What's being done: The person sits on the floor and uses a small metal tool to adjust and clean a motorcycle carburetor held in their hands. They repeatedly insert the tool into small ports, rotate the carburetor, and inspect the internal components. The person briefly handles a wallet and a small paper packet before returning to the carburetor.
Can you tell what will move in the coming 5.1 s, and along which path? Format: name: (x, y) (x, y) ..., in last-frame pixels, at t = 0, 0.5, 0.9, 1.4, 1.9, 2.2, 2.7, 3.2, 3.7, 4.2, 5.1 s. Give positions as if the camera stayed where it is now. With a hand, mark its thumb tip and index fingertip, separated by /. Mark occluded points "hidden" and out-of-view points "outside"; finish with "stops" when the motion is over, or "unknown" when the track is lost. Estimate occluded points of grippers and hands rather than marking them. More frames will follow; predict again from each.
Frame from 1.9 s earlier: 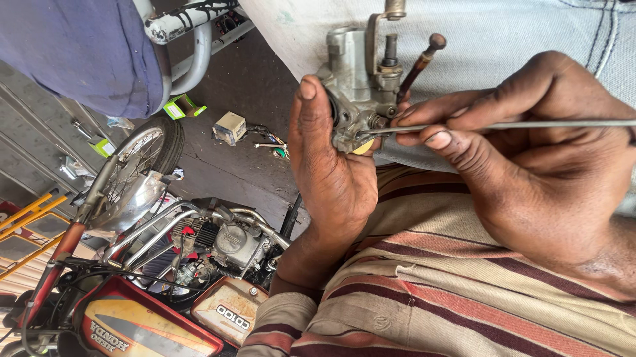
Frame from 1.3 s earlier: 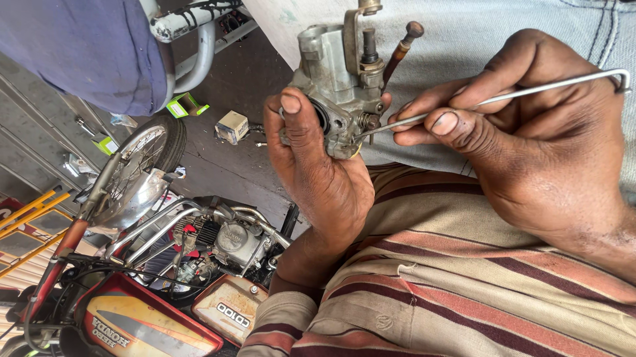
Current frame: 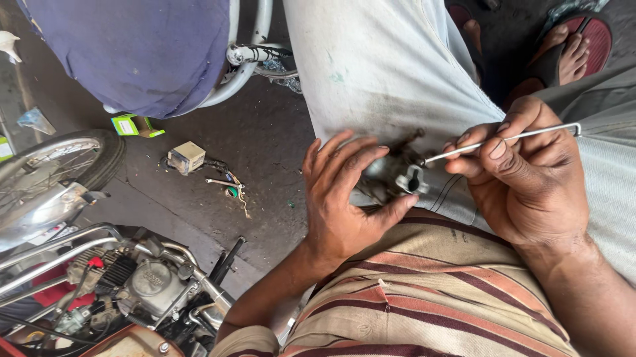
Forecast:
metal carburetor: (396, 174) (423, 186) stops
thin bent metal rod tool: (504, 140) (500, 145) (507, 147) (502, 189) (507, 182) (508, 192) (504, 208) (478, 208) (468, 202) (483, 191) (569, 187)
left hand: (411, 197)/(382, 154) (416, 193)/(404, 161) (407, 171)/(398, 157) (405, 162)/(394, 146) (413, 163)/(400, 147) (410, 163)/(398, 148) (406, 169)/(394, 153) (401, 169)/(402, 162) (365, 154)/(366, 149) (404, 148)/(414, 140) (544, 108)/(547, 108)
right hand: (495, 143)/(505, 149) (487, 150)/(502, 154) (484, 155)/(499, 149) (469, 176)/(475, 175) (482, 173)/(487, 169) (476, 186)/(481, 180) (476, 203)/(476, 199) (457, 202)/(458, 191) (434, 180)/(446, 179) (456, 159)/(442, 135) (570, 141)/(589, 107)

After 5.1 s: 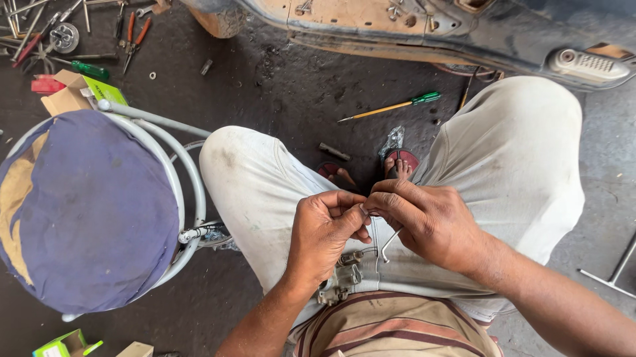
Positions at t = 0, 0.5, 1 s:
thin bent metal rod tool: (392, 238) (390, 216) hidden
left hand: (364, 207)/(369, 206) (371, 190)/(378, 195) (374, 195)/(379, 202)
right hand: (382, 217)/(371, 202) (387, 204)/(381, 184) (393, 207)/(380, 193)

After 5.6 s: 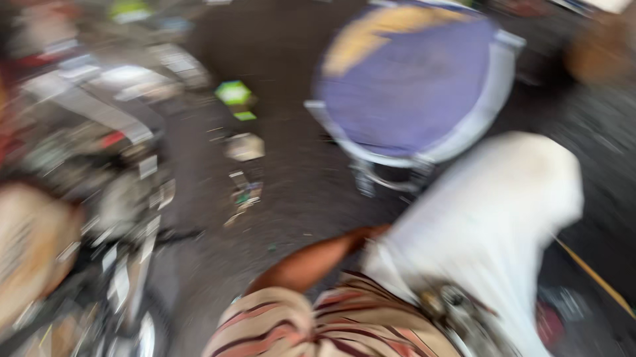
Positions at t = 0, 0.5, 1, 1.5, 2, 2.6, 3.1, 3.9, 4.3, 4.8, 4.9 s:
metal carburetor: (452, 307) (452, 307) (452, 307) (442, 328) (429, 341) (417, 328) (420, 329) stops
left hand: (422, 217)/(428, 221) (433, 250)/(436, 254) (438, 199)/(443, 184) (460, 321)/(471, 305) outside/(451, 337) (433, 329)/(441, 329) (469, 339)/(481, 331) outside outside outside (617, 289)/outside

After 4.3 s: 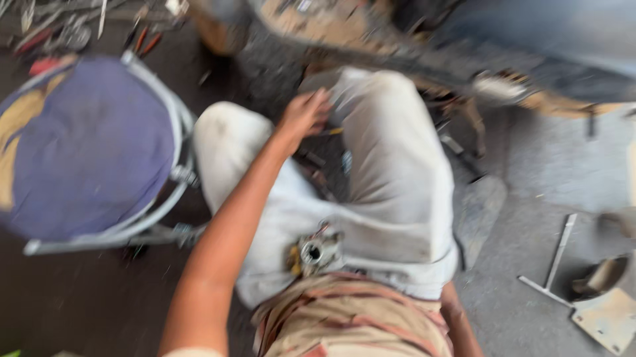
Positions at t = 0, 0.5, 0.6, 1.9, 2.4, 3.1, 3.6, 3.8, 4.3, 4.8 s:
black leather wallet: hidden hidden (495, 264) (384, 249) (375, 245) (372, 255) (409, 268) (408, 257) (406, 270) (410, 275)
small translucent white packet: hidden hidden hidden (379, 200) hidden hidden hidden (427, 253) (464, 205) (407, 212)
left hand: (335, 75)/(338, 89) (325, 99)/(332, 91) (321, 112)/(320, 95) (329, 213)/(352, 230) (335, 231)/(362, 214) (341, 230)/(356, 209) (389, 266)/(398, 231) (393, 249)/(404, 222) (379, 268)/(404, 239) (393, 294)/(408, 260)
right hand: (406, 263)/(409, 242) (522, 223)/(506, 211) (538, 246)/(512, 228) (435, 245)/(444, 225) (384, 256)/(387, 232) (379, 272)/(381, 253) (411, 280)/(426, 268) (420, 266)/(433, 258) (476, 202)/(474, 200) (413, 209)/(415, 210)

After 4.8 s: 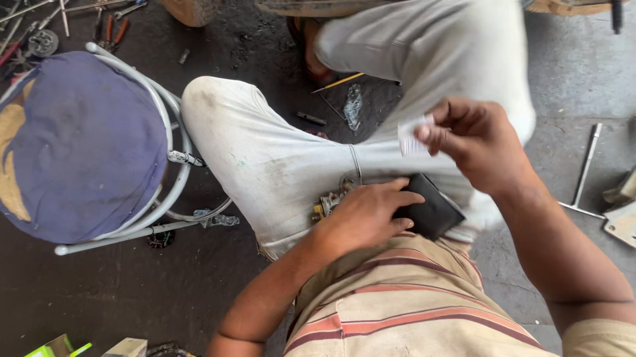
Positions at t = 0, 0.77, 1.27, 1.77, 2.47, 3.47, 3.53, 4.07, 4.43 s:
thin bent metal rod tool: (332, 106) (332, 106) (332, 106) hidden hidden outside outside outside outside
black leather wallet: (429, 206) (437, 187) stops
small translucent white packet: (415, 136) hidden hidden outside outside outside outside outside outside
left hand: (414, 221)/(424, 186) outside unknown

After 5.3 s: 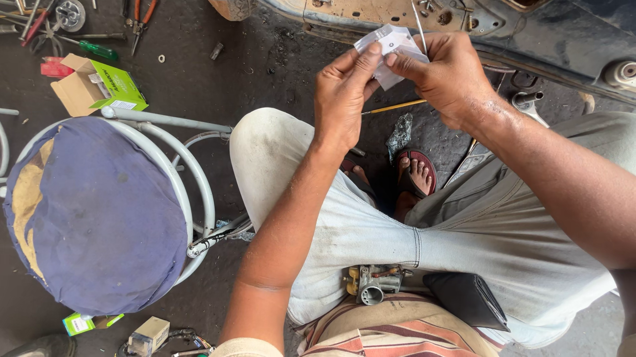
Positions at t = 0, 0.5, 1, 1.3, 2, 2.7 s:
thin bent metal rod tool: (419, 28) (424, 33) (418, 40) (421, 45) (427, 40) (426, 39)
left hand: (374, 50)/(384, 44) (370, 49)/(384, 41) (366, 50)/(380, 42) (372, 48)/(385, 46) (347, 47)/(375, 39) (365, 50)/(372, 39)
right hand: (380, 60)/(381, 59) (372, 60)/(378, 56) (367, 64)/(372, 60) (365, 61)/(370, 58) (361, 54)/(361, 44) (364, 41)/(364, 27)

